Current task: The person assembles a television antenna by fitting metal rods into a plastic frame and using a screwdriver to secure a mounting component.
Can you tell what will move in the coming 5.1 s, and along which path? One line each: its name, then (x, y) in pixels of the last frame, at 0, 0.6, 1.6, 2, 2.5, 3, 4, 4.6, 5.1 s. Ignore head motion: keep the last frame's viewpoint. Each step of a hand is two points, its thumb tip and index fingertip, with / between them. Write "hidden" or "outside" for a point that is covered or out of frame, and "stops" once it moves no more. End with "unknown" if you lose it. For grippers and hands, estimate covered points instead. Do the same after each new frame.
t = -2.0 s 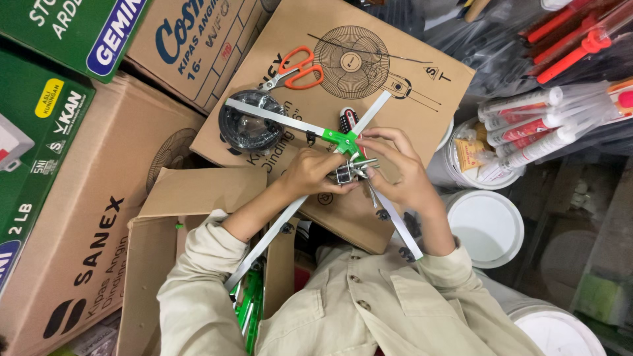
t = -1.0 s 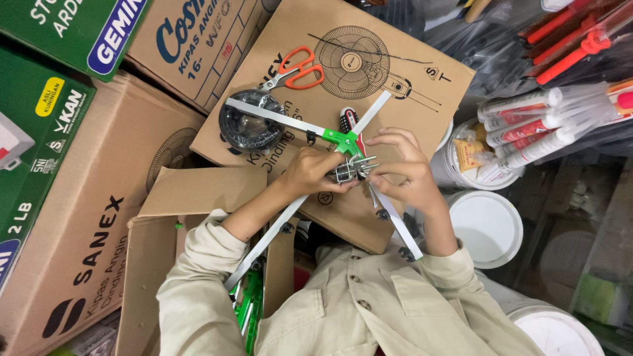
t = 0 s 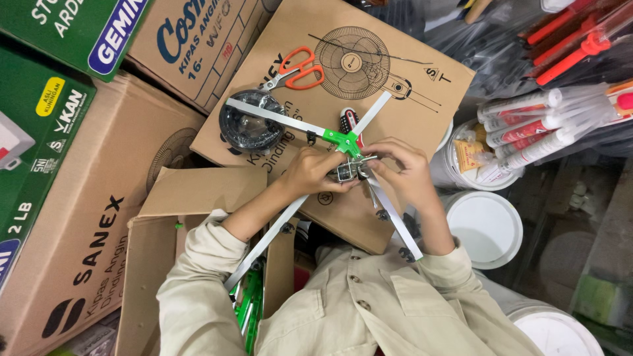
metal mounting clamp with U-bolt and wing nuts: (351, 170) (351, 169) (353, 167) (356, 172) (358, 180) (361, 187) (348, 156) (345, 142) (359, 142)
left hand: (354, 183)/(345, 161) (352, 184)/(345, 163) (352, 185)/(349, 155) (352, 188)/(350, 163) (353, 192)/(348, 167) (354, 197)/(352, 172) (333, 142)/(340, 142) (324, 124)/(345, 137) (336, 136)/(350, 131)
right hand: (369, 166)/(367, 151) (373, 160)/(373, 152) (376, 155)/(376, 149) (377, 162)/(381, 159) (380, 171)/(384, 164) (379, 182)/(383, 173) (388, 168)/(382, 136) (365, 161)/(373, 126) (360, 165)/(381, 119)

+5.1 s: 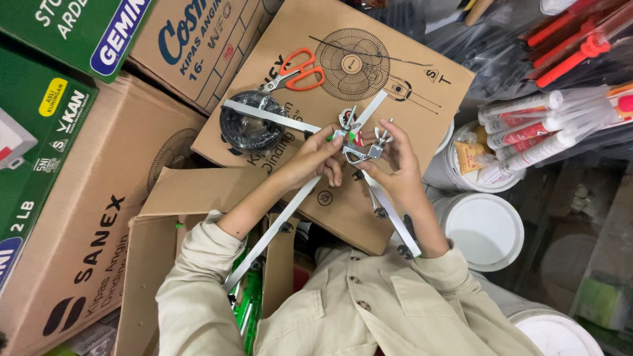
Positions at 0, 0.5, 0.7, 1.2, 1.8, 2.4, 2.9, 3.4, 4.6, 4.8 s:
metal mounting clamp with U-bolt and wing nuts: (360, 144) (361, 144) (365, 148) (385, 143) (431, 87) (409, 77) (397, 86) (394, 95) (381, 111) (380, 111)
left hand: (337, 138)/(350, 133) (343, 147)/(350, 129) (345, 154)/(351, 138) (347, 158)/(359, 149) (347, 140)/(351, 124) (379, 113)/(379, 104) (378, 119)/(383, 99) (371, 131)/(369, 120) (375, 133)/(359, 103) (373, 132)/(359, 102)
right hand: (360, 167)/(381, 122) (356, 168)/(388, 117) (363, 161)/(385, 124) (389, 151)/(398, 133) (444, 90)/(450, 69) (427, 74)/(424, 54) (418, 75)/(409, 60) (413, 82)/(402, 69) (400, 100)/(387, 89) (398, 101)/(386, 89)

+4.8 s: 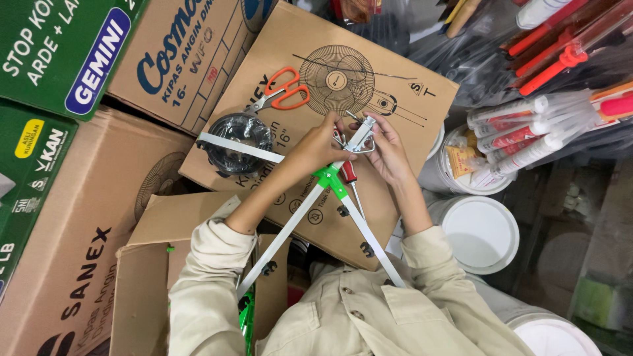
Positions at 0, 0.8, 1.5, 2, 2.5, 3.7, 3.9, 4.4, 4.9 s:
left hand: (353, 158)/(338, 129) (344, 173)/(343, 134) (331, 185)/(341, 139) (333, 184)/(345, 138) (335, 183)/(341, 147) (342, 138)/(334, 148) (344, 139)/(343, 132) (335, 154)/(341, 132) (338, 131)/(340, 140)
right hand: (376, 126)/(365, 114) (374, 131)/(368, 118) (370, 140)/(358, 125) (373, 138)/(362, 122) (370, 138)/(359, 124) (376, 142)/(365, 124) stops

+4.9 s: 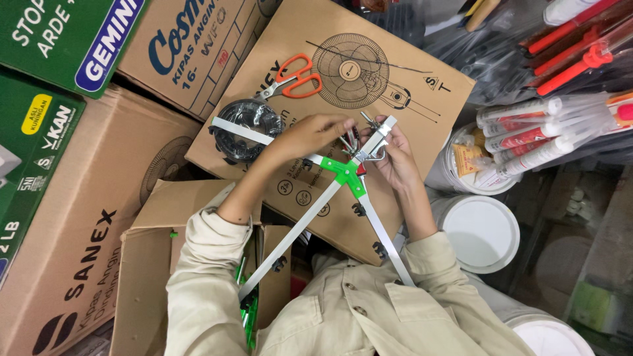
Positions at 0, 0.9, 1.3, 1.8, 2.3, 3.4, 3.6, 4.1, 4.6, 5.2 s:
left hand: (349, 125)/(350, 135) (351, 142)/(347, 137) (349, 152)/(346, 143) (342, 152)/(345, 142) (342, 152)/(344, 142) (348, 141)/(349, 140) (349, 141)/(349, 142) (356, 147)/(341, 142) (351, 152)/(338, 159) (349, 154)/(346, 145)

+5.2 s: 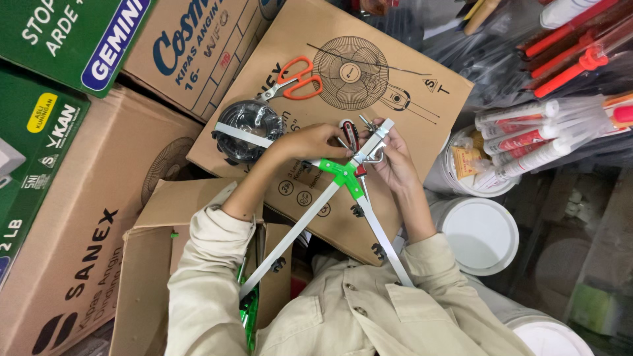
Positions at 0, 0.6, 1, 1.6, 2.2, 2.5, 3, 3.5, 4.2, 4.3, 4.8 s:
left hand: (347, 156)/(344, 147) (344, 157)/(350, 146) (343, 156)/(347, 144) (343, 144)/(348, 137) (348, 150)/(342, 155) (347, 156)/(349, 151) (345, 158)/(350, 150) (343, 159)/(348, 152) (350, 149)/(349, 156) (350, 151)/(350, 158) (350, 155)/(350, 158)
right hand: (384, 140)/(375, 121) (384, 140)/(376, 121) (381, 142)/(376, 122) (383, 141)/(375, 121) (381, 140)/(374, 122) (383, 139)/(375, 123) (381, 141)/(374, 123) (382, 143)/(373, 124) (390, 135)/(373, 124) (393, 129)/(376, 120) (402, 119)/(388, 108)

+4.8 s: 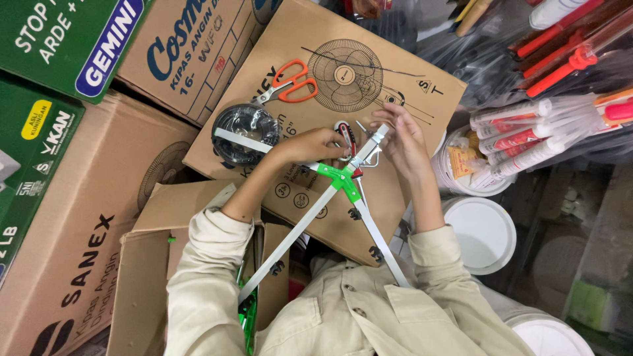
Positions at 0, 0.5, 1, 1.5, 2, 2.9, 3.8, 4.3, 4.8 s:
aluminium antenna frame with green plastic hub: (341, 177) (339, 181) (329, 187) (329, 189) (331, 187) (331, 187) stops
metal mounting clamp with U-bolt and wing nuts: (365, 151) (365, 152) (354, 158) stops
left hand: (347, 154)/(348, 158) (345, 156)/(346, 157) (336, 164)/(331, 164) (337, 166)/(331, 166) (339, 167)/(332, 166) (339, 166)/(332, 165) (335, 169)/(334, 163) (334, 169)/(333, 159) (337, 156)/(335, 158)
right hand: (399, 117)/(385, 107) (410, 113)/(388, 107) (370, 138)/(370, 115) (381, 122)/(364, 115) (373, 130)/(358, 118) (364, 138)/(362, 121) (368, 136)/(363, 128) (369, 138)/(359, 129) (376, 134)/(365, 134)

